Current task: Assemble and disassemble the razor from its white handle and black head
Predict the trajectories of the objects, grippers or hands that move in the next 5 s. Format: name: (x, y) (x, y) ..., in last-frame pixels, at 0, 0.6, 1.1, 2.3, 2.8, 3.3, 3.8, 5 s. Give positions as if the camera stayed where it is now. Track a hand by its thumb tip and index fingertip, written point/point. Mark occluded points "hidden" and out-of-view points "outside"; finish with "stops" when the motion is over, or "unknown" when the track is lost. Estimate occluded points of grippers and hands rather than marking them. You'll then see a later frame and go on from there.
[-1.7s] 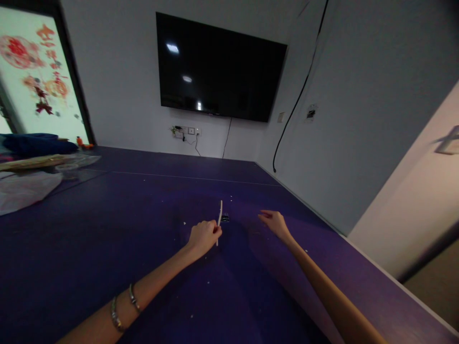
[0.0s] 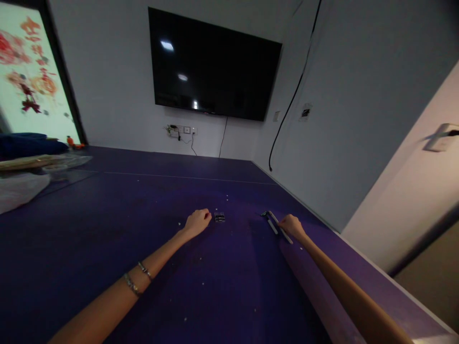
black razor head cartridges: (219, 218) (219, 218) (221, 219) (284, 222) stops
left hand: (210, 214)/(209, 220) (218, 225)/(217, 211) (221, 224)/(221, 212) (213, 222)/(212, 215) (214, 227)/(212, 219) (214, 228)/(212, 219) (203, 221)/(199, 214) (188, 221)/(188, 215)
right hand: (279, 225)/(281, 229) (282, 217)/(285, 227) (279, 220)/(276, 222) (288, 227)/(283, 217) (288, 229)/(282, 222) (288, 226)/(280, 215) (249, 222)/(243, 214) (239, 230)/(237, 222)

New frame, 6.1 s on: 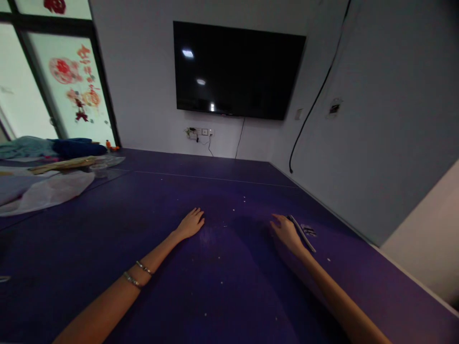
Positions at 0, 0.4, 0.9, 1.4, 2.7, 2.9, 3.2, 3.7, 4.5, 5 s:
white curved handle: (303, 233) (303, 233) (303, 233) (303, 233) (303, 233) (303, 233) (303, 233) (301, 230) (245, 222) (228, 219)
black and gray razor: (292, 228) (292, 228) (291, 227) (278, 219) (216, 219) stops
left hand: (204, 219)/(203, 213) (204, 219)/(203, 212) (203, 218)/(203, 212) (225, 216)/(227, 216) (219, 219)/(215, 224) stops
right hand: (273, 221)/(271, 215) (296, 229)/(296, 232) (295, 233)/(293, 235) (280, 224)/(279, 227) (288, 228)/(284, 229) (298, 231)/(295, 233) (305, 233)/(305, 235) (302, 234)/(308, 241) (243, 226)/(247, 231) (226, 221)/(230, 224)

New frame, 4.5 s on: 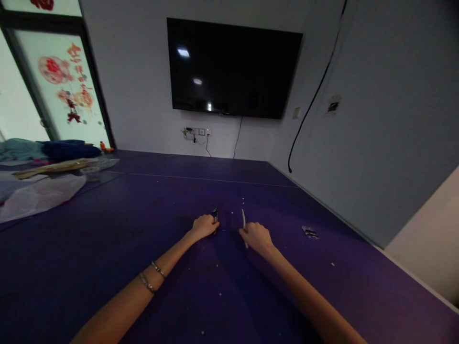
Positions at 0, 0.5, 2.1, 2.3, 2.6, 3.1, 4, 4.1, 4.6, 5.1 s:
white curved handle: (245, 228) (227, 224) stops
black razor head cartridges: (310, 232) (310, 232) hidden (312, 230) (312, 232) (288, 225) (236, 219) stops
left hand: (219, 223)/(213, 228) (218, 222)/(214, 227) (203, 211)/(205, 218) stops
right hand: (243, 230)/(247, 235) (224, 225)/(229, 227) unknown

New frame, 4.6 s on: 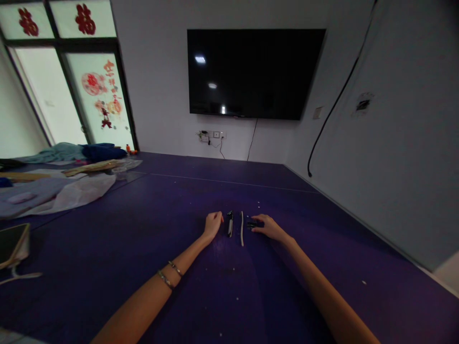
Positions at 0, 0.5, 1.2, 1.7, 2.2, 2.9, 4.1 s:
black and gray razor: (230, 225) (230, 225) (230, 225) (230, 225) (230, 225) (230, 225) (224, 214)
left hand: (220, 214)/(222, 222) (219, 211)/(222, 220) (199, 212)/(196, 206) (198, 212)/(197, 207) (199, 212)/(197, 207) (222, 219)/(224, 218) (226, 208)/(227, 214)
right hand: (252, 230)/(250, 219) (256, 225)/(253, 216) (285, 227)/(281, 221) stops

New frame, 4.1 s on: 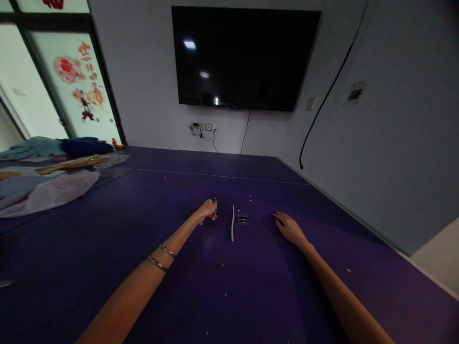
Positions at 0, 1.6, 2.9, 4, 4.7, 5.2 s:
white curved handle: (233, 223) (233, 223) (233, 223) (233, 223) (254, 199) (251, 198)
black and gray razor: (214, 209) hidden (223, 202) (229, 203) (228, 203) (229, 210)
right hand: (276, 220)/(272, 214) (276, 220)/(272, 215) (276, 220)/(272, 215) (231, 222)/(235, 222) (258, 205)/(258, 215) (267, 202)/(259, 198)

